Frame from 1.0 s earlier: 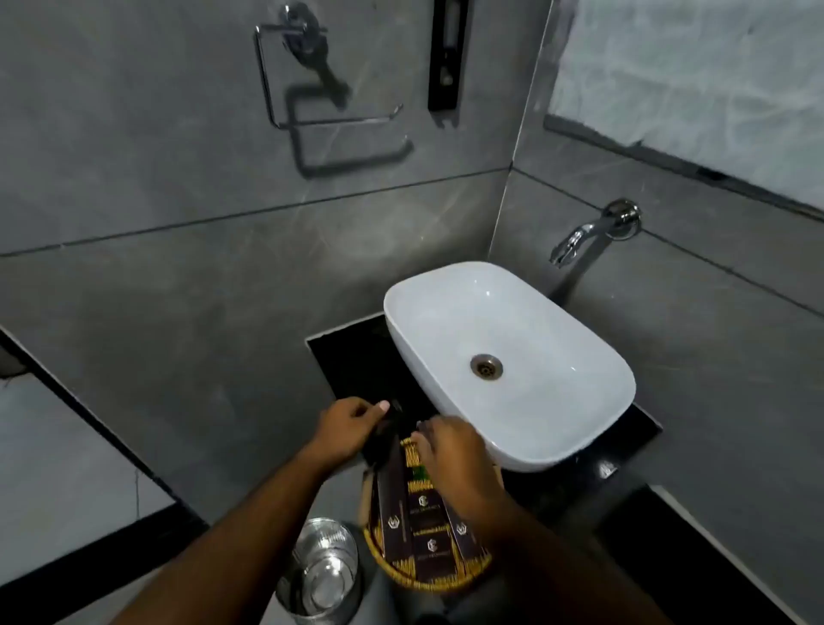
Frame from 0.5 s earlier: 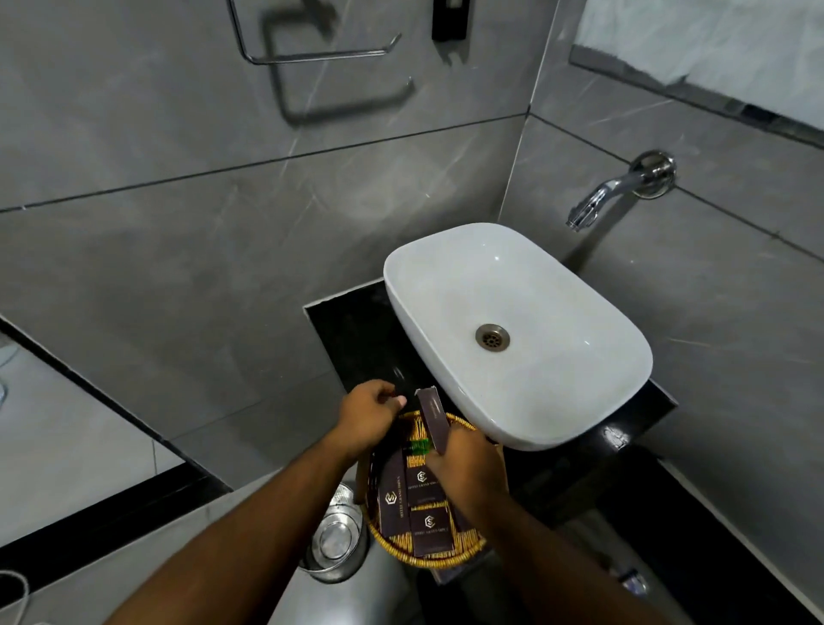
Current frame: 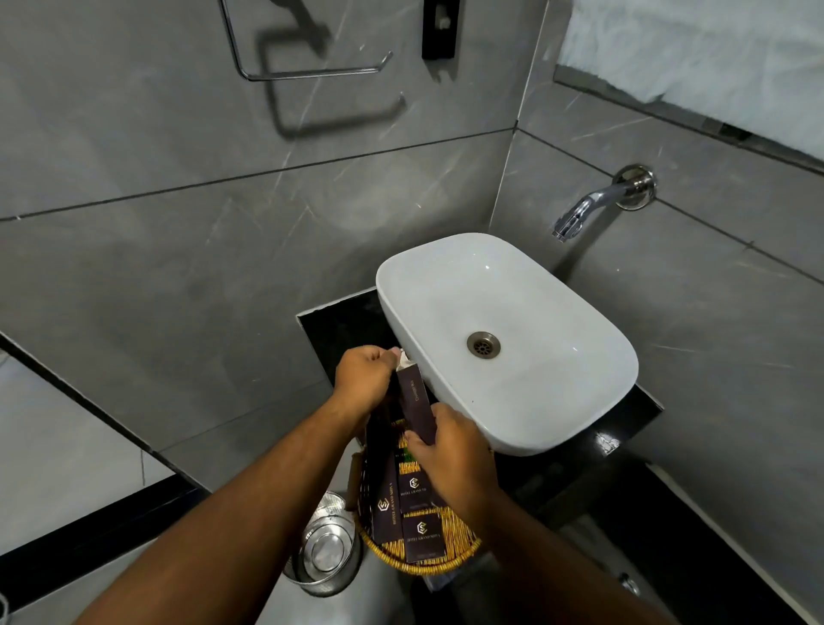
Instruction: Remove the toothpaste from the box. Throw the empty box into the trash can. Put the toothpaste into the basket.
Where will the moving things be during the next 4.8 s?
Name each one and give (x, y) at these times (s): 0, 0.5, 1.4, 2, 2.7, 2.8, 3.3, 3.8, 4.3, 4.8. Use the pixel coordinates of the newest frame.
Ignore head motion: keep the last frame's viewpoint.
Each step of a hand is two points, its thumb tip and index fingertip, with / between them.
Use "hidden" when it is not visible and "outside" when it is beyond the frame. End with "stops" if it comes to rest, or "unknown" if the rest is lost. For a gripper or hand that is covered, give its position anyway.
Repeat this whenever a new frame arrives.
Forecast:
long dark brown dental kit box: (420, 415) (402, 398) (402, 375) (416, 368) (309, 409) (310, 415) (337, 416) (325, 443) (274, 471) (292, 504)
small red and blue toothpaste tube: hidden hidden hidden (444, 389) (467, 352) (478, 348) (431, 424) (427, 454) (368, 404) (366, 416)
white toothbrush: hidden hidden hidden hidden (432, 371) (438, 381) (442, 458) (447, 496) (398, 450) (380, 445)
left hand: (399, 346)/(395, 370) (409, 390)/(412, 386) (394, 384)/(396, 374) (402, 372)/(395, 361) (339, 405)/(334, 394) (336, 407)/(331, 397) (347, 396)/(344, 392) (332, 420)/(328, 417) (276, 457)/(270, 456) (288, 505)/(280, 494)
right hand: (407, 428)/(423, 416) (409, 394)/(413, 375) (437, 377)/(419, 384) (439, 368)/(422, 378) (468, 350)/(470, 347) (479, 344)/(480, 340) (432, 408)/(435, 412) (424, 440)/(421, 432) (371, 389)/(369, 393) (366, 418)/(358, 417)

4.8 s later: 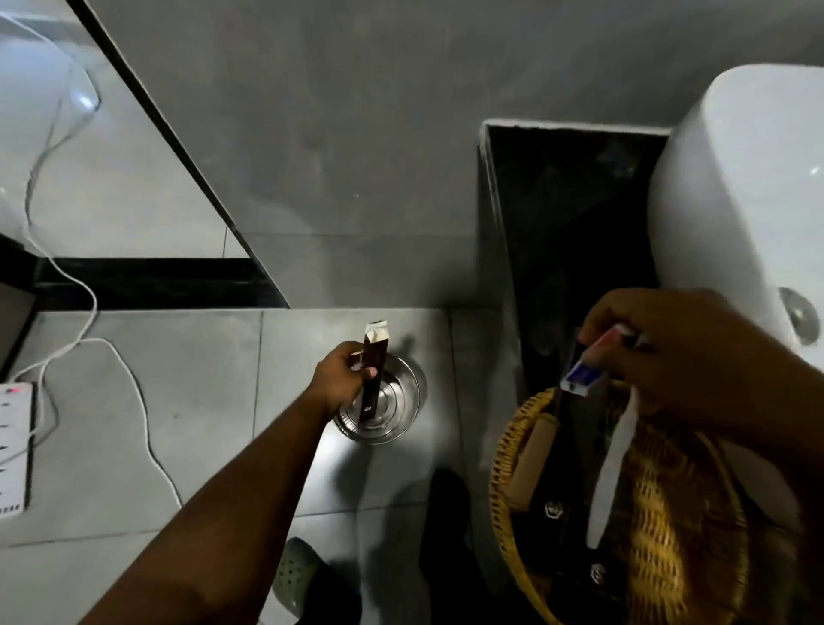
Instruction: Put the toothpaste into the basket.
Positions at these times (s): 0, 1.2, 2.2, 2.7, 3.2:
long dark brown dental kit box: (372, 371) hidden hidden (476, 536) hidden
small red and blue toothpaste tube: (595, 361) (657, 505) (650, 532) (665, 555) (648, 573)
white toothbrush: (621, 438) outside (666, 508) (696, 563) (709, 540)
left hand: (372, 375)/(364, 355) (654, 534)/(655, 519) (646, 551)/(637, 546) (662, 578)/(642, 567) (656, 522)/(689, 561)
right hand: (584, 361)/(584, 358) (692, 502)/(668, 458) (646, 554)/(653, 530) (710, 560)/(699, 574) (694, 555)/(669, 536)

